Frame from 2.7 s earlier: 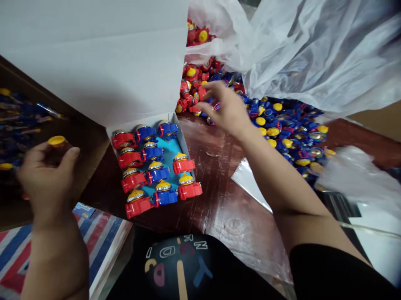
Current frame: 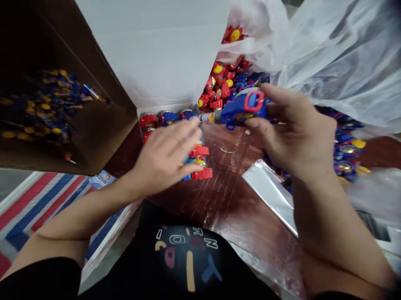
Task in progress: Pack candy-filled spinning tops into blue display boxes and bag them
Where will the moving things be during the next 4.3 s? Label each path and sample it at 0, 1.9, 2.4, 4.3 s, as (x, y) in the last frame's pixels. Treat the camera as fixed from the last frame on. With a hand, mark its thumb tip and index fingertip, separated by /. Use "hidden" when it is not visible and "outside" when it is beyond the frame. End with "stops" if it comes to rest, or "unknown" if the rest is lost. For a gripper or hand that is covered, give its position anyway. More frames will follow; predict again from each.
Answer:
blue display box of spinning tops: (172, 137) (166, 188) (173, 148) (191, 173)
stack of clear plastic bags: (271, 192) hidden hidden outside
left hand: (202, 167)/(204, 131) (129, 152)/(137, 145) (140, 155)/(131, 157) outside
right hand: (240, 123)/(251, 89) (197, 178)/(196, 167) (207, 150)/(213, 147) unknown

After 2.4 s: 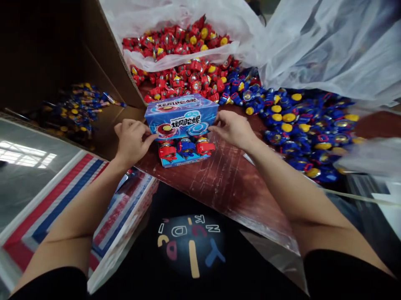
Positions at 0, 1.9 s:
blue display box of spinning tops: (182, 129) (198, 146)
left hand: (157, 137)/(149, 140) outside

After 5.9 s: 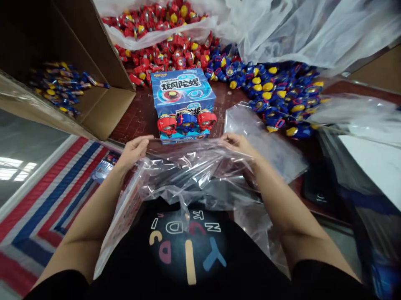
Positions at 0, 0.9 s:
clear plastic bag: (185, 171) (194, 197)
left hand: (152, 141)/(153, 138) (165, 176)/(167, 179)
right hand: (215, 144)/(219, 146) (239, 202)/(232, 197)

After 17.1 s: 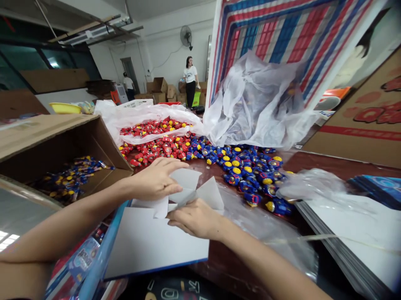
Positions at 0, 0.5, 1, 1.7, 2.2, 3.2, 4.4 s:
empty blue folding display box: (160, 229) (170, 218) (155, 227) (168, 209) (159, 217) (190, 184) (170, 175)
right hand: (170, 226)/(168, 219) (172, 206)/(170, 203) (168, 212)/(169, 213) (190, 208)/(193, 184) (187, 219)/(183, 197) (243, 181)/(238, 173) (185, 180)/(186, 183)

